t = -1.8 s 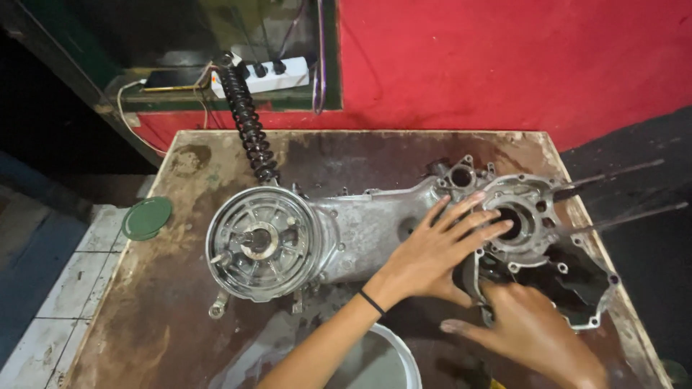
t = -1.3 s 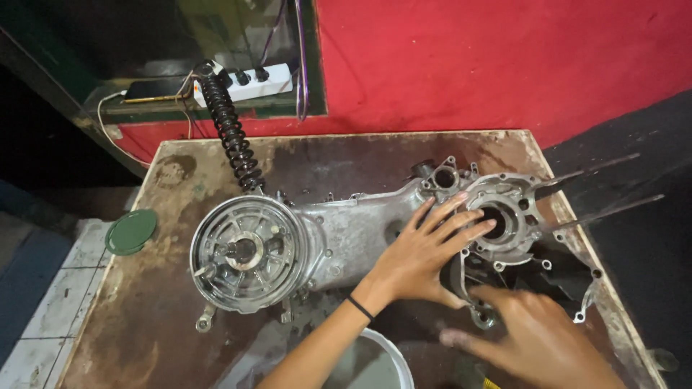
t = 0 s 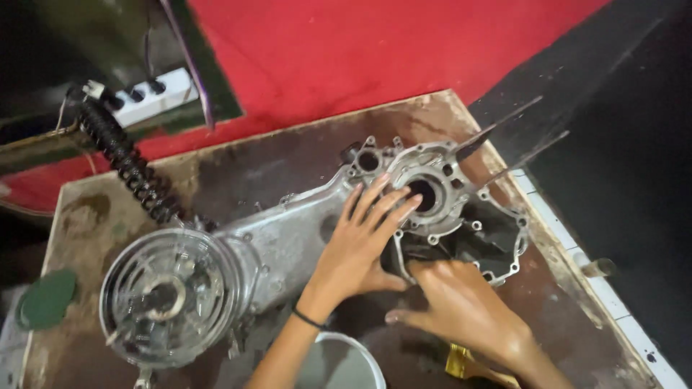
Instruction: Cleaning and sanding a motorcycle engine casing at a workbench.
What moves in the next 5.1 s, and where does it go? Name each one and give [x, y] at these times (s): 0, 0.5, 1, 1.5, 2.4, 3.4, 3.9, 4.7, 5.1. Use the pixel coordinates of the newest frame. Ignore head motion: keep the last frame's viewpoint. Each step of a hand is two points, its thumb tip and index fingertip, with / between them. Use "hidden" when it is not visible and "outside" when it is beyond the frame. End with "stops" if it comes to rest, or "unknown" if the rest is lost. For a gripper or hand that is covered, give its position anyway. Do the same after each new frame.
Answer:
small dark piece of sandpaper: hidden [582, 251] [489, 237] [528, 215] [508, 233] hidden hidden [522, 223] [555, 203]
left hand: [406, 289]/[423, 201] [410, 289]/[426, 201] [414, 286]/[426, 200] [409, 288]/[421, 199] [406, 284]/[414, 197] [409, 285]/[417, 197] [409, 289]/[416, 201] [409, 293]/[423, 203] [422, 288]/[435, 202]
right hand: [400, 314]/[424, 280] [568, 269]/[563, 245] [488, 232]/[489, 215] [519, 245]/[506, 211] [498, 245]/[495, 216] [486, 248]/[483, 206] [452, 220]/[471, 181] [526, 241]/[533, 210] [552, 214]/[545, 194]

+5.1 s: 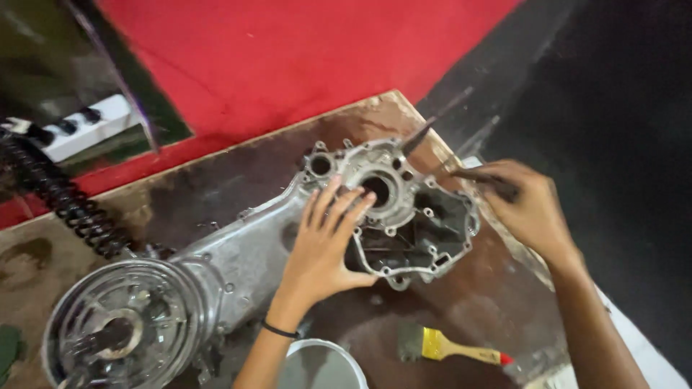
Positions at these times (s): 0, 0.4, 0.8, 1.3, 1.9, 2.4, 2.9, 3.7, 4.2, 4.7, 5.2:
small dark piece of sandpaper: [487, 182] [474, 195] [481, 223] [474, 239] [461, 257] [493, 262] [416, 281] [468, 282] [473, 276] [473, 276] [484, 285]
right hand: [485, 192]/[477, 175] [466, 195]/[454, 184] [484, 219]/[483, 205] [477, 250]/[474, 237] [468, 271]/[462, 257] [484, 273]/[483, 261] [433, 304]/[425, 289] [461, 284]/[458, 274] [466, 288]/[459, 273] [464, 283]/[462, 274] [474, 281]/[475, 268]

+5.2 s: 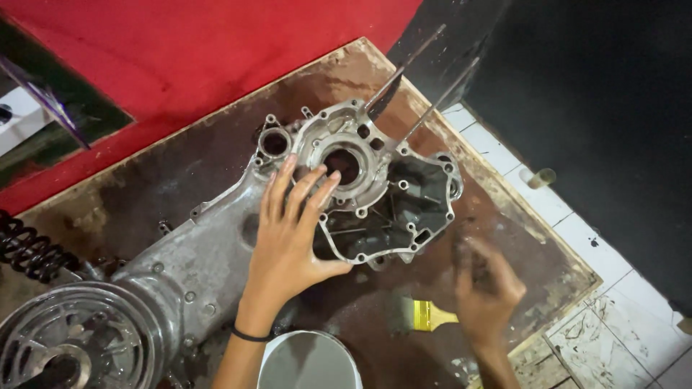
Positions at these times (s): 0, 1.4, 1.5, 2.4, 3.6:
small dark piece of sandpaper: [467, 255] [432, 264] [450, 256] [446, 266] [431, 276]
right hand: [457, 252]/[457, 238] [435, 263]/[438, 251] [437, 261]/[439, 250] [435, 260]/[435, 247] [435, 260]/[427, 252]

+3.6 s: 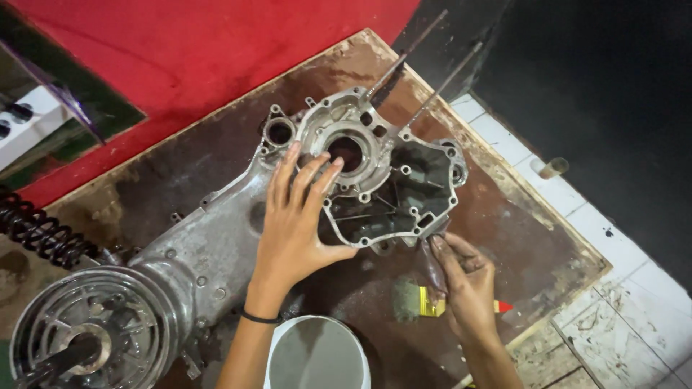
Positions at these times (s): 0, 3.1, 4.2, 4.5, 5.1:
small dark piece of sandpaper: [435, 263] hidden [443, 245] [432, 254] [445, 232]
left hand: [355, 252]/[340, 163] [342, 259]/[319, 166] [349, 252]/[332, 162] stops

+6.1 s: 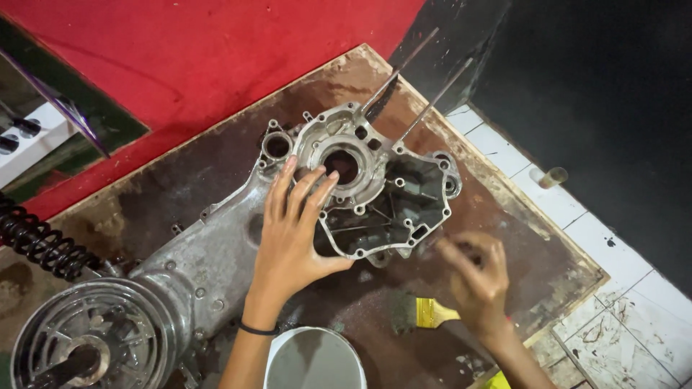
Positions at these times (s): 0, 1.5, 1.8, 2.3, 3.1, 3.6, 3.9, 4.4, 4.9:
small dark piece of sandpaper: [461, 252] [413, 266] [419, 256] [426, 251] [437, 242] [440, 240] [429, 255] [423, 259] [426, 251]
right hand: [458, 250]/[443, 242] [433, 256]/[429, 250] [431, 259]/[426, 253] [442, 257]/[427, 250] [447, 252]/[433, 250] [448, 252]/[435, 247] [452, 251]/[437, 245] [445, 253]/[433, 247] [444, 255]/[434, 248]

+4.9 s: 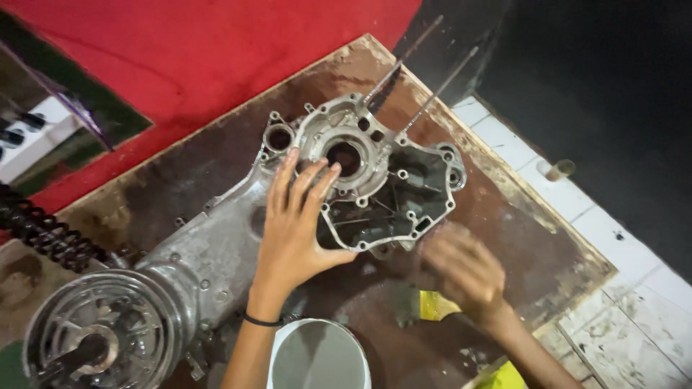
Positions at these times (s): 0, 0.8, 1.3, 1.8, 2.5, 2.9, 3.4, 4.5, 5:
small dark piece of sandpaper: [428, 242] [426, 243] [412, 256] [418, 252] [429, 237] [424, 240] [442, 239] [415, 257] [421, 261]
right hand: [446, 246]/[435, 238] [459, 247]/[438, 235] [453, 251]/[429, 241] [458, 248]/[432, 238] [456, 251]/[433, 237] [445, 251]/[425, 243] [451, 244]/[452, 226] [434, 250]/[432, 245] [440, 246]/[435, 244]

